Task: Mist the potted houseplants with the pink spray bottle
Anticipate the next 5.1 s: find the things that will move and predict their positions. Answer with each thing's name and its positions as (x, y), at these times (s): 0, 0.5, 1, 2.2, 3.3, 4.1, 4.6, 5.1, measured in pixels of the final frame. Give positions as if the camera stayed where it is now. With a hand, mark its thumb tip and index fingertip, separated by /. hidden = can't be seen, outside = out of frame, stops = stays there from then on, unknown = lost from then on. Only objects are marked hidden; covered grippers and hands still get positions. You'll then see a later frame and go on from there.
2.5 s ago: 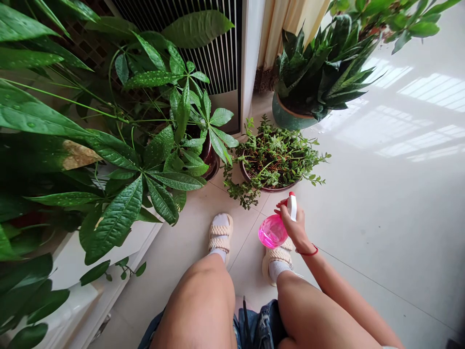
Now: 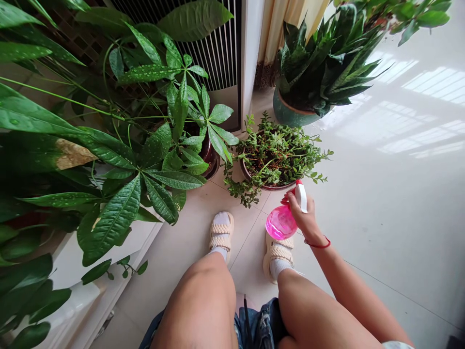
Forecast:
pink spray bottle: (283, 219) (281, 218) (281, 218) (284, 204) (292, 194) (270, 219) (268, 209) (266, 213)
right hand: (286, 193)/(289, 198) (282, 196)/(281, 196) (278, 196)/(280, 198) (284, 183)/(284, 184) (288, 165)/(293, 164) (261, 195)/(271, 193) (262, 185)/(265, 190) (260, 188)/(263, 193)

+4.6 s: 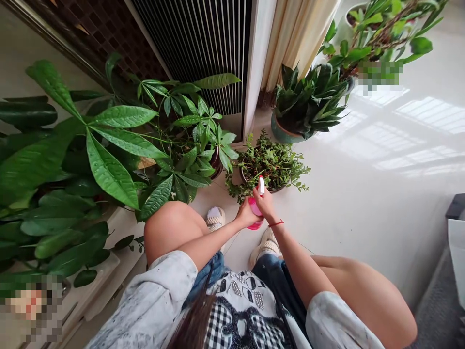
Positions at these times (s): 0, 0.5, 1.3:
pink spray bottle: (256, 207) (254, 210) (251, 222)
left hand: (264, 218)/(254, 199) (262, 220)/(253, 200) (260, 232)/(249, 214)
right hand: (253, 189)/(256, 193) (251, 191)/(253, 195) (248, 205)/(249, 206)

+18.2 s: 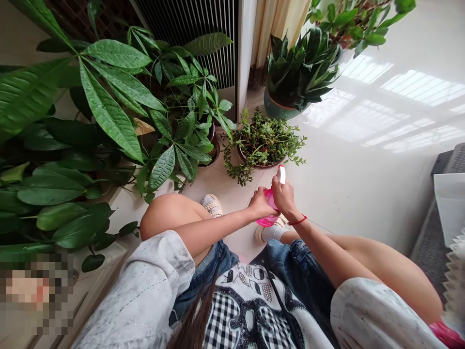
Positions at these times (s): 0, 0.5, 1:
pink spray bottle: (270, 203) (273, 196) (271, 192)
left hand: (280, 215)/(269, 192) (283, 207)/(271, 185) (282, 203)/(268, 184)
right hand: (274, 175)/(274, 186) (274, 167)/(276, 178) (268, 167)/(271, 175)

